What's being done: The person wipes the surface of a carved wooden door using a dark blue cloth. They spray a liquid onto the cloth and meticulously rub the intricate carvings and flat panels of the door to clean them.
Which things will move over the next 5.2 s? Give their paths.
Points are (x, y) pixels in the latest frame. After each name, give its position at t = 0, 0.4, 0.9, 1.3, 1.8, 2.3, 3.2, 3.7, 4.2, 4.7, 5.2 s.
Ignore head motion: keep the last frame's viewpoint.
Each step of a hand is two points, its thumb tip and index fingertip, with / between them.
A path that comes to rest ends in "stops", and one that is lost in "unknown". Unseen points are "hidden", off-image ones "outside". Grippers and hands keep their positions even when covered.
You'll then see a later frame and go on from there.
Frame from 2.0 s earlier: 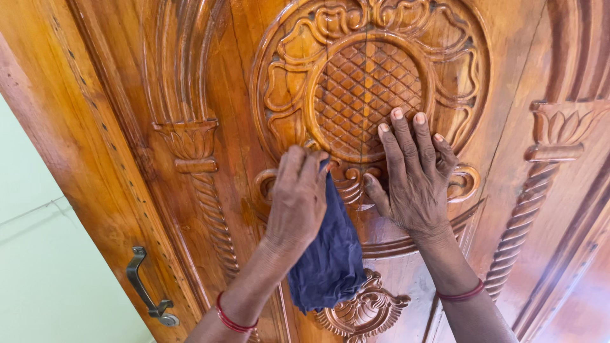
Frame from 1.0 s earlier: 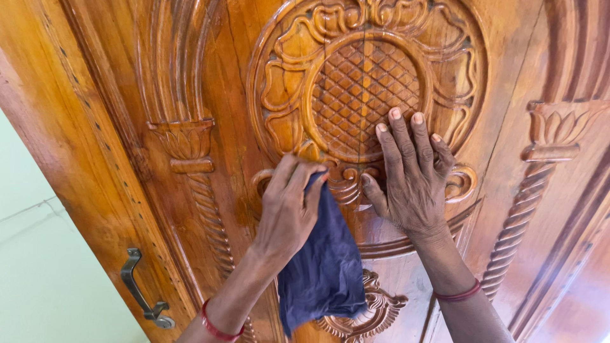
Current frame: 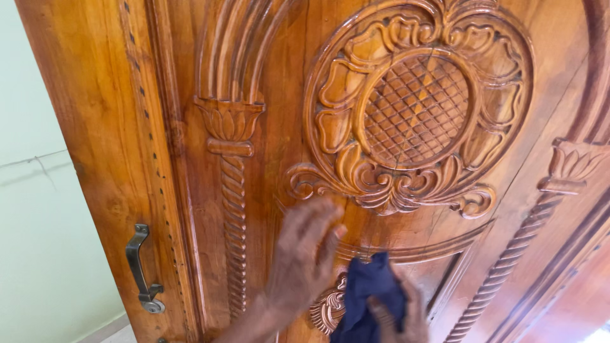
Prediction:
dark blue cloth: (369, 300) (385, 220) (376, 235) (340, 220) (321, 234) (347, 204) (494, 122) (481, 175) (442, 243) (451, 237) (447, 236)
left hand: (341, 231)/(339, 213) (321, 194)/(308, 155) (214, 203)/(156, 177) (210, 219)/(157, 192) (209, 230)/(159, 202) (265, 216)/(229, 171) (348, 183)/(317, 122) (353, 190)/(315, 124) stops
right hand: (370, 296)/(398, 268) (374, 178)/(381, 150) (365, 202)/(366, 177) (328, 187)/(323, 165) (318, 202)/(305, 182) (354, 157)/(347, 133) (516, 33)/outside (504, 115)/(556, 73) (432, 203)/(453, 175) (445, 181)/(453, 164) (447, 184)/(453, 166)

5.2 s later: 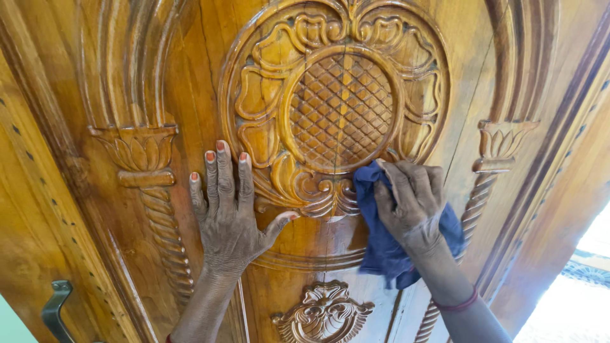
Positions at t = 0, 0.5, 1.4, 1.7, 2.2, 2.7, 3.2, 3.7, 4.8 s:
dark blue cloth: (396, 231) (391, 231) (407, 224) (405, 230) (412, 212) (443, 181) (425, 230) (414, 258) (436, 240)
right hand: (383, 179)/(382, 161) (383, 184)/(383, 165) (402, 164)/(397, 147) (406, 173)/(402, 157) (407, 156)/(446, 114) (436, 117)/(474, 72) (422, 182)/(460, 145) (406, 220)/(452, 189) (435, 191)/(483, 160)

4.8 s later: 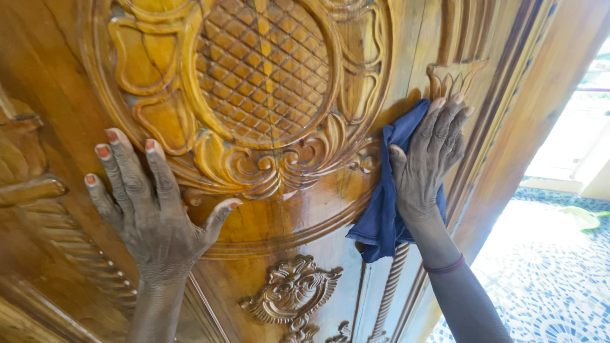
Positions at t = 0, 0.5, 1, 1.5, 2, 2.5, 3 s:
dark blue cloth: (393, 195) (384, 234) (343, 250) (327, 251) (294, 263) (292, 267) (304, 233)
left hand: (233, 199)/(147, 144) (229, 199)/(140, 148) (225, 204)/(135, 152) (229, 204)/(137, 150) (225, 208)/(137, 154) stops
right hand: (391, 144)/(441, 104) (385, 203)/(425, 168) (321, 228)/(348, 191) (294, 220)/(328, 178) (251, 247)/(267, 202) (257, 246)/(281, 200) (272, 192)/(306, 139)

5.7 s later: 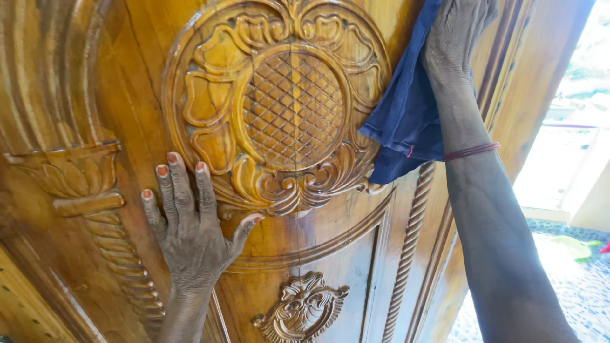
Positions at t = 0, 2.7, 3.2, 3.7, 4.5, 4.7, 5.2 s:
dark blue cloth: hidden hidden hidden (465, 141) (449, 210) (445, 227) (436, 251)
left hand: (259, 213)/(196, 164) (250, 213)/(186, 166) (252, 210)/(190, 163) (251, 212)/(189, 166) (254, 221)/(196, 176) stops

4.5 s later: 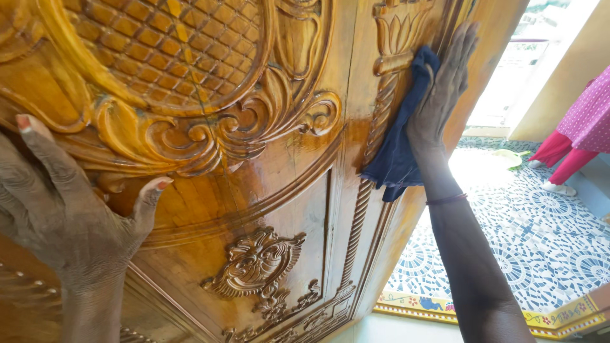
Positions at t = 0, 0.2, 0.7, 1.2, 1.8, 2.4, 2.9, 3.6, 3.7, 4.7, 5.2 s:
dark blue cloth: (402, 138) (396, 158) (387, 184) (375, 108) (387, 102) (382, 146) (367, 185) (365, 216) (365, 215) (290, 226) (325, 218)
left hand: (158, 184)/(35, 134) (160, 186)/(37, 138) (157, 182)/(30, 132) (150, 174)/(17, 115) (408, 136)/(384, 41) (363, 129)/(373, 87) (348, 178)/(356, 146) (349, 214)/(354, 190) (349, 212)/(352, 192) (270, 214)/(275, 180) (307, 209)/(305, 188)
right hand: (423, 63)/(463, 36) (417, 92)/(450, 66) (404, 130)/(433, 107) (379, 12)/outside (363, 18)/outside (396, 91)/(394, 65) (374, 146)/(372, 123) (373, 186)/(367, 170) (372, 185)/(366, 171) (304, 186)/(299, 165) (327, 188)/(321, 174)

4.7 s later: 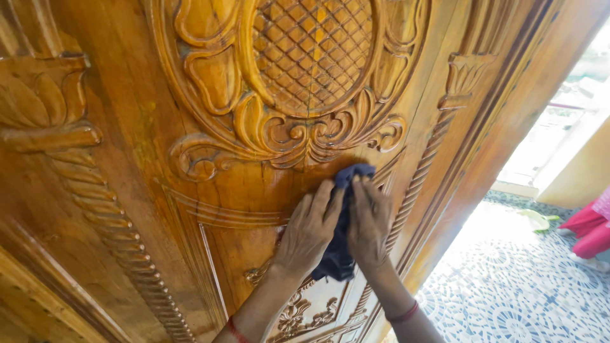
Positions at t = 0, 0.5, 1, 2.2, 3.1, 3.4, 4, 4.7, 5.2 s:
dark blue cloth: (341, 229) (370, 229) (381, 256) (394, 238) (386, 259) (374, 283) (363, 263) (330, 270) (314, 278)
left hand: (325, 215)/(338, 187) (355, 217)/(358, 199) (369, 244)/(372, 225) (377, 228)/(380, 207) (371, 250)/(370, 234) (360, 277)/(361, 266) (350, 258)/(348, 245) (322, 260)/(320, 244) (304, 272)/(299, 256)
right hand: (356, 198)/(358, 178) (375, 203)/(376, 189) (387, 238)/(382, 223) (396, 215)/(397, 205) (388, 237)/(389, 228) (380, 268)/(378, 257) (367, 246)/(368, 235) (336, 253)/(336, 242) (317, 263)/(313, 254)

